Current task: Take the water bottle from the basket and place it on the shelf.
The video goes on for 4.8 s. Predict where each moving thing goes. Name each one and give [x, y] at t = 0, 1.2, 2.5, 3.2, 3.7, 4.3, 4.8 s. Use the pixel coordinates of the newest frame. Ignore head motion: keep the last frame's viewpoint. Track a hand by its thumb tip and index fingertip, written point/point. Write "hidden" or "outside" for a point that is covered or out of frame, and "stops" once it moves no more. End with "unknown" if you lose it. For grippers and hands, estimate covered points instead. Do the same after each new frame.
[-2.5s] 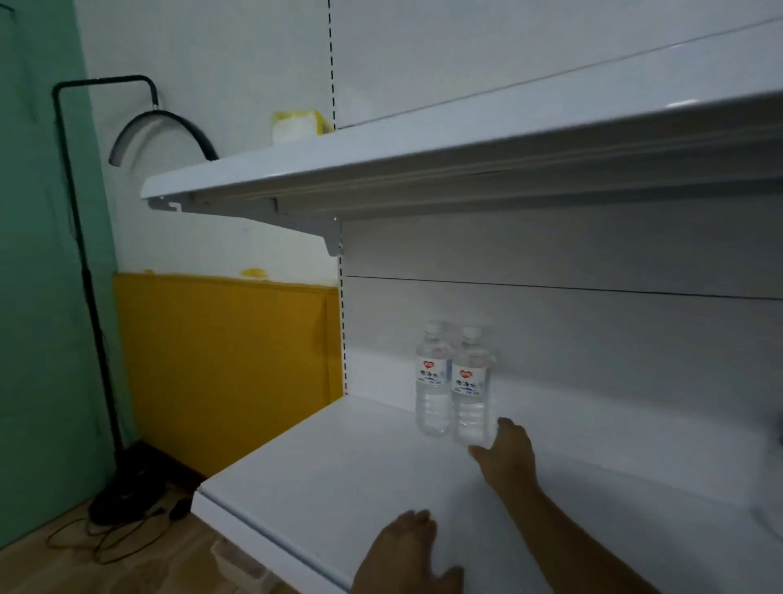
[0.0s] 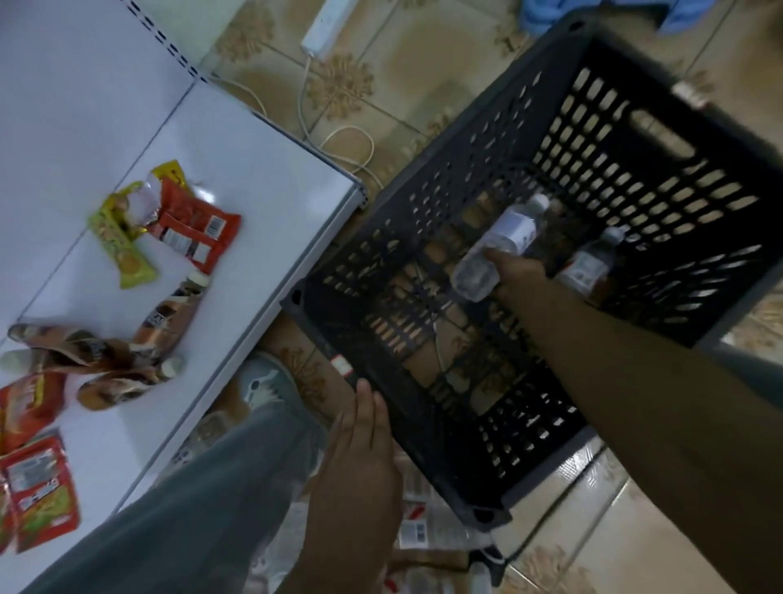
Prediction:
water bottle with red Wahaha label: [587, 269] [587, 269] [587, 269] [587, 269] [587, 269] [587, 269] [535, 280]

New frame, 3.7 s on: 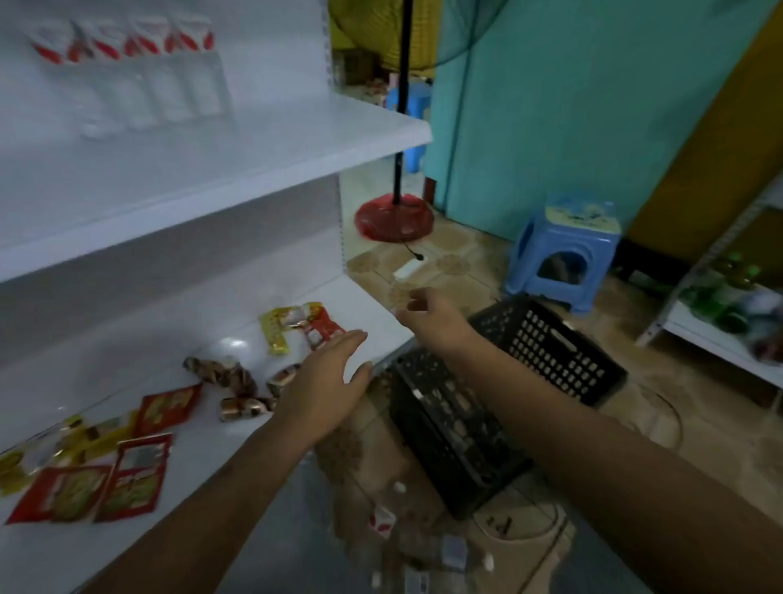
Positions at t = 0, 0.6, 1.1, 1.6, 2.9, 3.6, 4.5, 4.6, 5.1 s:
water bottle with red Wahaha label: [533, 408] [533, 408] [509, 413] [487, 416] outside outside outside outside outside
left hand: [373, 360]/[369, 325] [471, 410]/[442, 384] unknown
right hand: [395, 309]/[409, 293] [533, 384]/[537, 392] unknown

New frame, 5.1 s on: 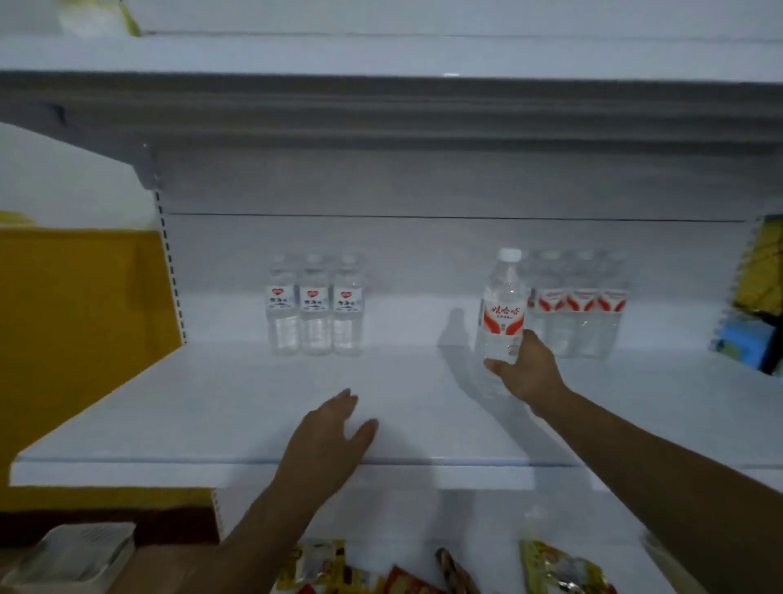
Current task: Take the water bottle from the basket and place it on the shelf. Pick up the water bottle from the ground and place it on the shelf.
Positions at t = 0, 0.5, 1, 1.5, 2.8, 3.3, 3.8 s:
water bottle with red Wahaha label: [503, 322] outside [704, 326] [643, 303] [651, 311] stops
left hand: [378, 419]/[356, 388] [724, 484]/[677, 442] [656, 433]/[627, 394] [652, 460]/[628, 460] unknown
right hand: [483, 362]/[505, 339] [774, 445]/outside [671, 359]/[693, 344] [617, 328]/[626, 320] outside outside outside

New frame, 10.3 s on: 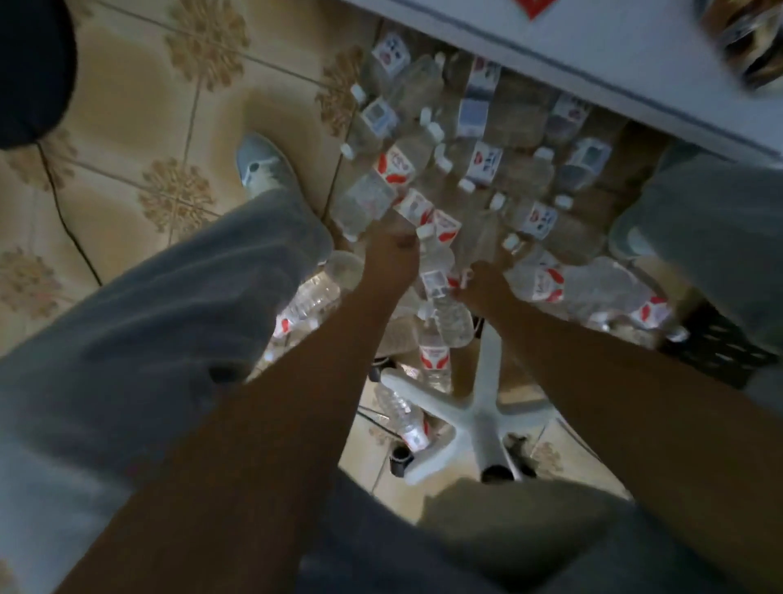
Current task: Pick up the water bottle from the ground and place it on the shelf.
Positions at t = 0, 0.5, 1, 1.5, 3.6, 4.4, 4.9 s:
water bottle with red Wahaha label: [439, 288] [435, 270] outside hidden hidden hidden hidden
water bottle with red Wahaha label: [563, 285] [563, 285] [563, 285] [563, 285] [563, 285] [563, 285] [556, 263]
left hand: [411, 257]/[418, 261] [432, 278]/[437, 272] [539, 113]/outside unknown
right hand: [448, 292]/[467, 279] [428, 291]/[441, 268] outside unknown

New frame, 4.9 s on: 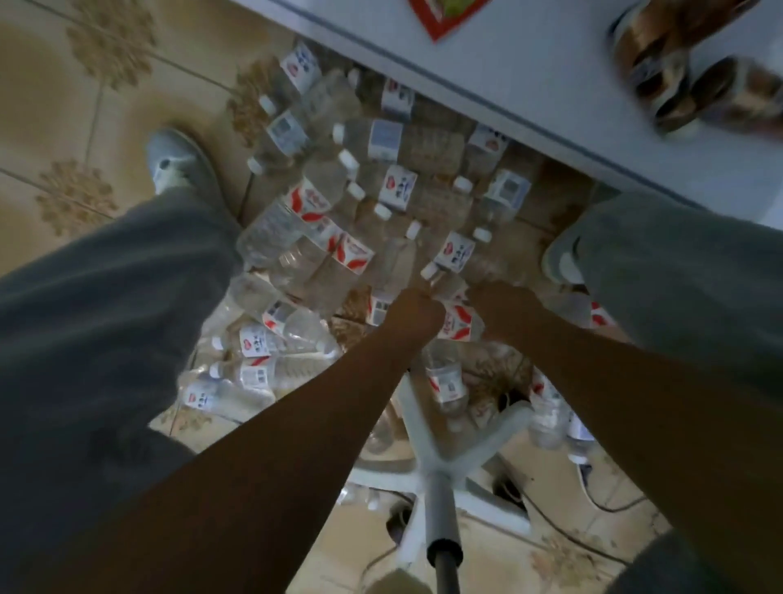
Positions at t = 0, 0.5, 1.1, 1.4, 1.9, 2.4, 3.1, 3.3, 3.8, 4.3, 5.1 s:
water bottle with red Wahaha label: [478, 349] [468, 284] hidden hidden hidden hidden hidden hidden hidden hidden hidden

